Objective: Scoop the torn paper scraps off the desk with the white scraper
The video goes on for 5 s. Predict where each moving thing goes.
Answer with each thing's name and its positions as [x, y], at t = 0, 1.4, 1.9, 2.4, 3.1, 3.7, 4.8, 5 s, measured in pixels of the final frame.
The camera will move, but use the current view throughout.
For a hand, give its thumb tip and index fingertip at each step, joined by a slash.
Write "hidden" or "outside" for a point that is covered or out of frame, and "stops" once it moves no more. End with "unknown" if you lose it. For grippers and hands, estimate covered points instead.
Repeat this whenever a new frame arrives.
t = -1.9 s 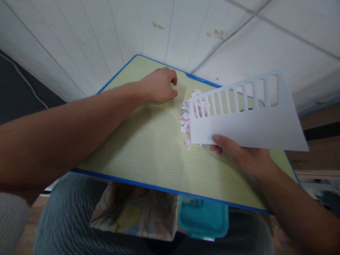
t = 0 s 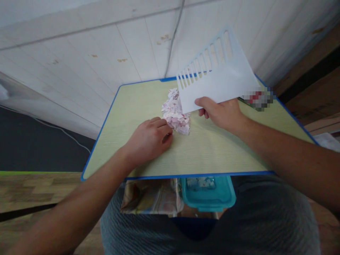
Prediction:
white slotted plastic scraper: [217, 78] [208, 83] [206, 92] [204, 102] [201, 119] [196, 129] [205, 97] [206, 91]
white paper scrap: hidden [173, 140] [173, 140] [172, 144] [189, 170] [196, 177] hidden hidden
pink paper scrap: hidden [179, 138] hidden hidden hidden hidden [179, 142] [178, 148]
left hand: [169, 134]/[170, 138] [150, 91]/[150, 95] [155, 94]/[157, 88] [156, 95]/[159, 89] [155, 94]/[157, 89] [155, 94]/[158, 89] [153, 95]/[153, 89] [154, 92]/[154, 87]
right hand: [195, 102]/[201, 111] [190, 107]/[198, 119] unknown

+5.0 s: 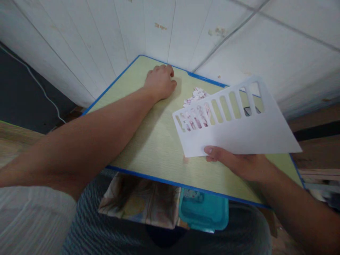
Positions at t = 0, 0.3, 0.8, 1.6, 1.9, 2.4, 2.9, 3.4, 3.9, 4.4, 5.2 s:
white slotted plastic scraper: [253, 109] [264, 100] [217, 93] [207, 136] [202, 140] [217, 121] [210, 123] [203, 133] [228, 114] [248, 97] [220, 87]
pink paper scrap: [190, 153] [184, 163] [184, 163] hidden hidden [183, 164] [176, 169] hidden hidden hidden hidden
pink paper scrap: [176, 117] [176, 117] [176, 117] [165, 178] hidden hidden hidden hidden hidden hidden hidden
left hand: [177, 82]/[176, 77] [172, 82]/[173, 77] [173, 83]/[175, 77] [185, 78]/[177, 78] [175, 81]/[174, 78] [176, 82]/[173, 79] [173, 82]/[174, 79] [176, 81]/[176, 78] [171, 81]/[173, 80] [169, 83]/[169, 81] [168, 84]/[169, 82]

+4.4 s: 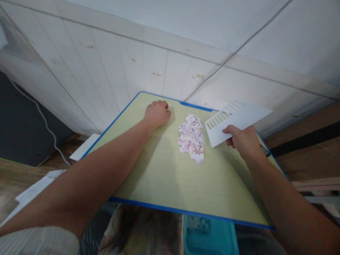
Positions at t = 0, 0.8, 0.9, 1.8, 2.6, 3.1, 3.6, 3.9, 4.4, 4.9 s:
white slotted plastic scraper: [233, 120] [209, 113] [212, 110] [227, 121] [233, 123] [235, 120] [247, 110] [251, 125] [236, 136] [237, 135]
right hand: [223, 130]/[227, 136] [205, 119]/[204, 126] [207, 117]/[206, 125] [219, 128]/[220, 142] [221, 132]/[223, 146] [213, 122]/[210, 135] [215, 118]/[210, 135] [216, 132]/[215, 152] [210, 153]/[218, 164] unknown

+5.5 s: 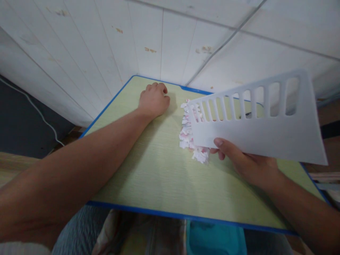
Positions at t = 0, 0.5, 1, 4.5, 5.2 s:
white slotted plastic scraper: [256, 122] [246, 129] [242, 128] [232, 132] [252, 128]
right hand: [212, 142]/[223, 160] [205, 150]/[215, 163] [205, 151]/[219, 169] [216, 150]/[215, 161] [221, 147]/[228, 166]

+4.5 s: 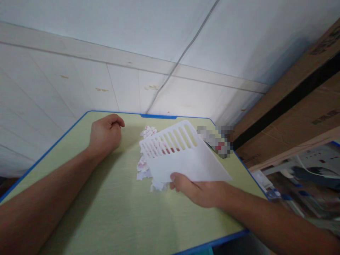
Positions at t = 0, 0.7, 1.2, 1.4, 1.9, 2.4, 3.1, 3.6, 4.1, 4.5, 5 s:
white slotted plastic scraper: [181, 157] [192, 152] [173, 157] [178, 144] [178, 155] [174, 162] [181, 152] [182, 150] [181, 153] [180, 158] [176, 162]
white paper scrap: hidden hidden hidden [144, 197] [143, 203] [152, 233] [148, 218] [148, 218] [148, 218] [151, 222] [157, 231]
white paper scrap: hidden hidden hidden hidden hidden hidden hidden hidden hidden [148, 213] [150, 221]
left hand: [121, 128]/[126, 129] [127, 130]/[132, 125] [128, 129]/[134, 125] [128, 129]/[134, 124] [130, 127]/[134, 124] [128, 128]/[132, 125] [126, 127]/[132, 124] [127, 128]/[131, 126] [128, 128]/[130, 127] [129, 129]/[129, 127] [131, 129]/[131, 126]
right hand: [167, 180]/[172, 190] [173, 175]/[184, 191] [156, 184]/[162, 190] [162, 173]/[175, 194] [165, 184]/[176, 201] [165, 196]/[181, 203] [167, 183]/[183, 194] [162, 186]/[182, 195] [163, 189]/[181, 199] [167, 194]/[180, 205] [165, 198]/[179, 210]

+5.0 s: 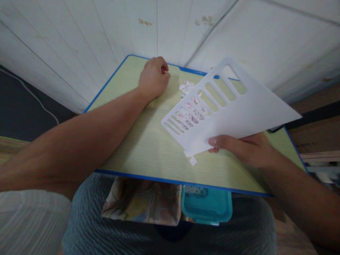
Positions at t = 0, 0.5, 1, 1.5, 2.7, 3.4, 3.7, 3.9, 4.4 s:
white slotted plastic scraper: [226, 110] [229, 107] [225, 109] [237, 97] [209, 139] [204, 138] [202, 134] [207, 125] [239, 95]
white paper scrap: [193, 161] [193, 161] [193, 161] [193, 161] [207, 189] [204, 189] hidden hidden hidden
white paper scrap: [188, 154] [188, 156] [188, 156] [188, 156] [201, 186] hidden hidden hidden hidden
right hand: [203, 142]/[216, 153] [202, 138]/[217, 149] [206, 140]/[214, 151] [205, 129]/[220, 144] [211, 167]/[219, 167] [208, 167]/[210, 165] [205, 163]/[207, 159] [208, 152]/[212, 152] [209, 118]/[222, 130]

